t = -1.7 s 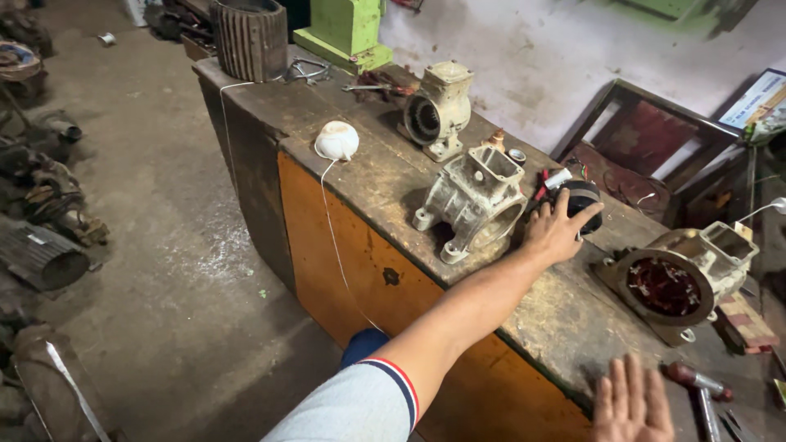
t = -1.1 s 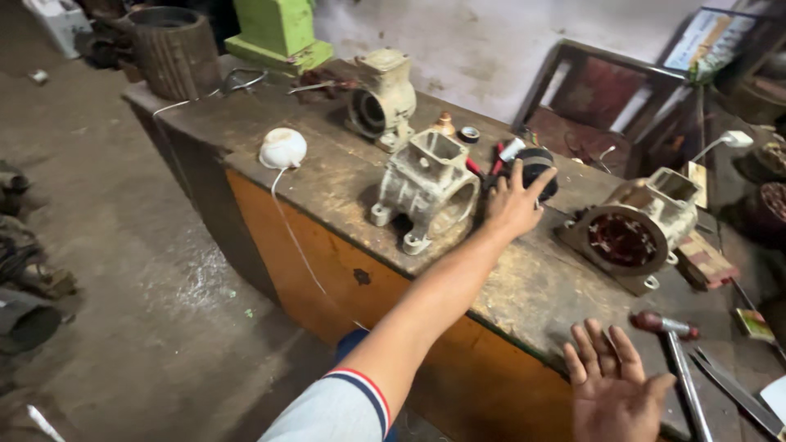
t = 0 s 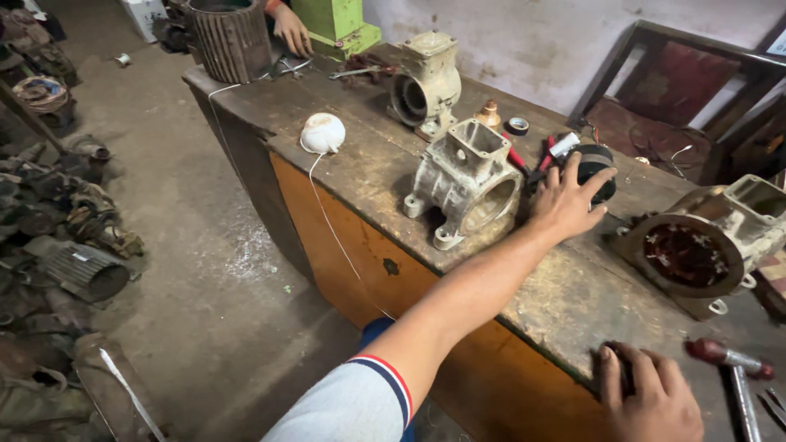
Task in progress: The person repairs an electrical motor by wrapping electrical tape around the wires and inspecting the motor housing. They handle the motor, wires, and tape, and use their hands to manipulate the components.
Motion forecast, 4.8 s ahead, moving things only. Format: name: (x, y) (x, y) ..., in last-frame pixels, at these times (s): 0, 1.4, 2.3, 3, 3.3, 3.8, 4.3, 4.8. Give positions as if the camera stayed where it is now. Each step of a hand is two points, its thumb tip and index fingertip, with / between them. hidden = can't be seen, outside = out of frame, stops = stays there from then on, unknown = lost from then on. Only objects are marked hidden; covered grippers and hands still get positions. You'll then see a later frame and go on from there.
small black motor with wires and capacitor: (591, 171) (594, 176) (547, 279) (521, 297) (523, 301) (529, 303) (553, 287) (546, 287)
left hand: (602, 211)/(612, 168) (611, 208)/(599, 164) (534, 316)/(565, 259) (515, 339)/(542, 292) (512, 337)/(539, 296) (505, 326)/(548, 287) (524, 300)/(577, 275) (532, 319)/(568, 278)
right hand: (608, 349)/(617, 349) (615, 355)/(623, 353) (642, 370)/(650, 364) (728, 352)/(684, 325) (630, 263)/(613, 255) outside outside (685, 362)/(689, 350)

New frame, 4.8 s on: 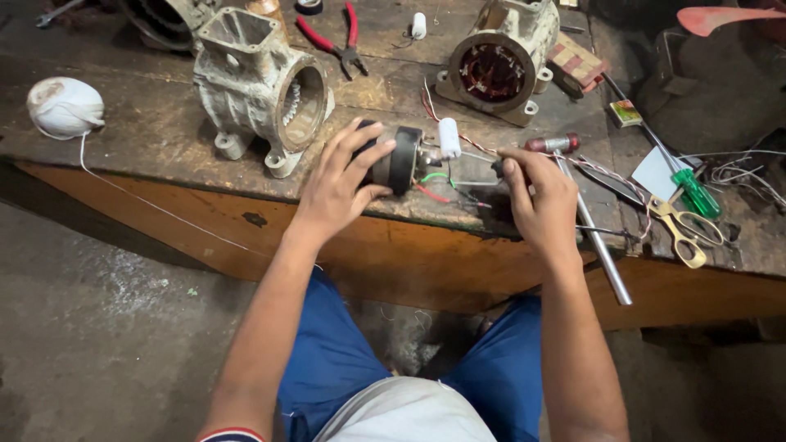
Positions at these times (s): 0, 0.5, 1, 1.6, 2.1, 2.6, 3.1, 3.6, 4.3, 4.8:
small black motor with wires and capacitor: (389, 157) (395, 138) (395, 138) (391, 142) (392, 144) (390, 136) (392, 136) (392, 137) (399, 115) (456, 178)
roll of black electrical tape: (308, 5) (308, 5) (308, 5) (308, 5) (308, 5) (308, 5) (308, 5) (308, 5) (308, 5) outside
left hand: (386, 194)/(390, 138) (395, 178)/(390, 110) (343, 139)/(352, 121) (338, 136)/(347, 120) (343, 140)/(344, 126) (334, 140)/(350, 116) (333, 139)/(347, 119) (325, 140)/(341, 122) (332, 139)/(356, 110) (403, 200)/(426, 170)
right hand: (507, 164)/(507, 152) (503, 164)/(510, 154) (509, 161)/(511, 146) (505, 165)/(506, 150) (505, 168)/(508, 152) (506, 165)/(507, 151) (504, 166)/(508, 147) (498, 170)/(509, 148) outside outside

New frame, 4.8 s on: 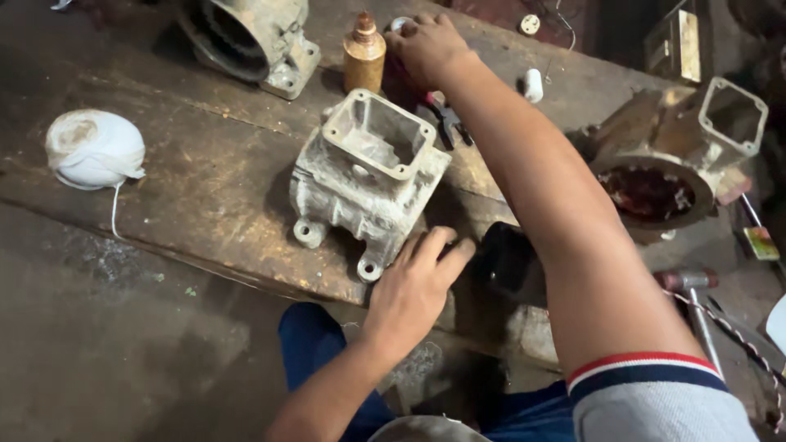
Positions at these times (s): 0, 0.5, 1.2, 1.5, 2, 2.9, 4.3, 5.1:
small black motor with wires and capacitor: (508, 260) (483, 200) (457, 170) (439, 175) (454, 138) stops
roll of black electrical tape: (402, 28) (562, 57) (621, 228) (613, 263) (562, 337) (537, 341) (520, 343) (515, 335)
left hand: (446, 265)/(471, 239) (411, 206)/(442, 182) (458, 178)/(475, 156) (466, 217)/(482, 191) outside outside (436, 301)/(426, 288) (501, 347)/(507, 325)
right hand: (408, 50)/(393, 28) (579, 70)/(586, 59) (599, 243)/(612, 232) (587, 273)/(599, 269) (553, 357)/(556, 345) (526, 362)/(530, 353) (515, 363)/(515, 354) (493, 356)/(508, 340)

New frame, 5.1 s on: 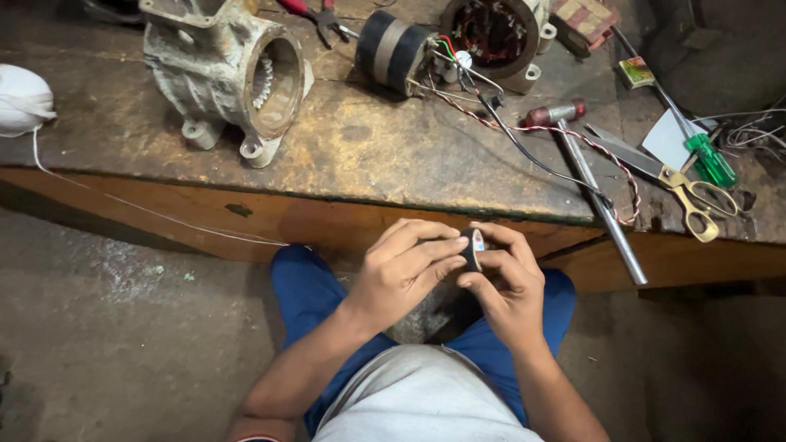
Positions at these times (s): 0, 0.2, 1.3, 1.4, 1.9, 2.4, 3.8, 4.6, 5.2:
small black motor with wires and capacitor: (393, 52) (393, 52) (362, 95) (360, 103) (351, 102) (350, 101) (344, 93) (349, 82) (351, 84)
roll of black electrical tape: (472, 249) (472, 255) (546, 166) (547, 163) (503, 164) (479, 156) (461, 140) (458, 116) (457, 126)
left hand: (458, 264)/(460, 240) (455, 265)/(454, 253) (404, 70)/(405, 53) (410, 79)/(423, 60) (411, 107)/(406, 81) (410, 134)/(425, 102) (434, 131)/(433, 95) (413, 112)/(432, 75) (412, 108)/(425, 76)
right hand: (456, 276)/(470, 257) (453, 280)/(477, 250) (519, 169)/(556, 140) (521, 169)/(554, 141) (487, 171)/(509, 148) (471, 162)/(476, 151) (443, 172)/(439, 151) (449, 131)/(464, 113) (445, 137)/(448, 90)

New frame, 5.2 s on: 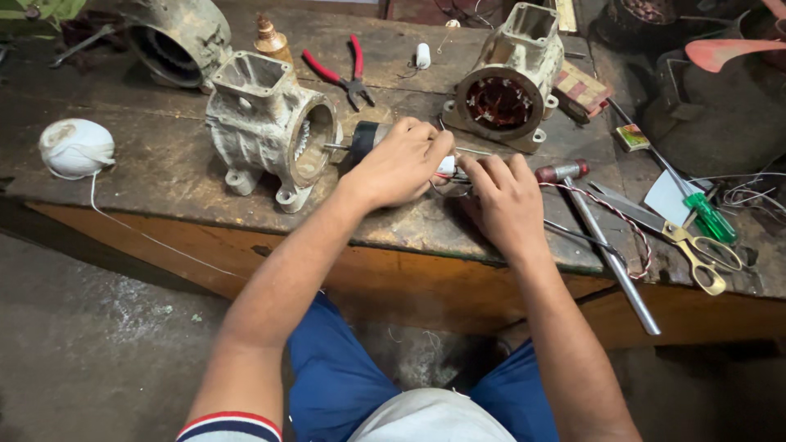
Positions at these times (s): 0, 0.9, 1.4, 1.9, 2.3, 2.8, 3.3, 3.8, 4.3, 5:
roll of black electrical tape: (470, 190) (485, 195) (490, 195) (497, 195) (498, 192) (510, 178) (495, 164) (490, 180) (486, 181) (529, 226)
left hand: (430, 171)/(443, 146) (452, 181)/(451, 149) (444, 180)/(452, 144) (472, 162)/(478, 87) (475, 176)/(507, 112) (442, 182)/(475, 143) (445, 163)/(456, 137) (448, 164)/(452, 134) (448, 175)/(454, 143) (455, 177)/(453, 150)
right hand: (459, 199)/(464, 160) (469, 198)/(469, 165) (469, 189)/(471, 168) (474, 190)/(482, 155) (475, 190)/(494, 145) (479, 164)/(509, 150) (467, 175)/(478, 143) (459, 184)/(471, 140) (462, 178)/(467, 146) (498, 230)/(539, 193)

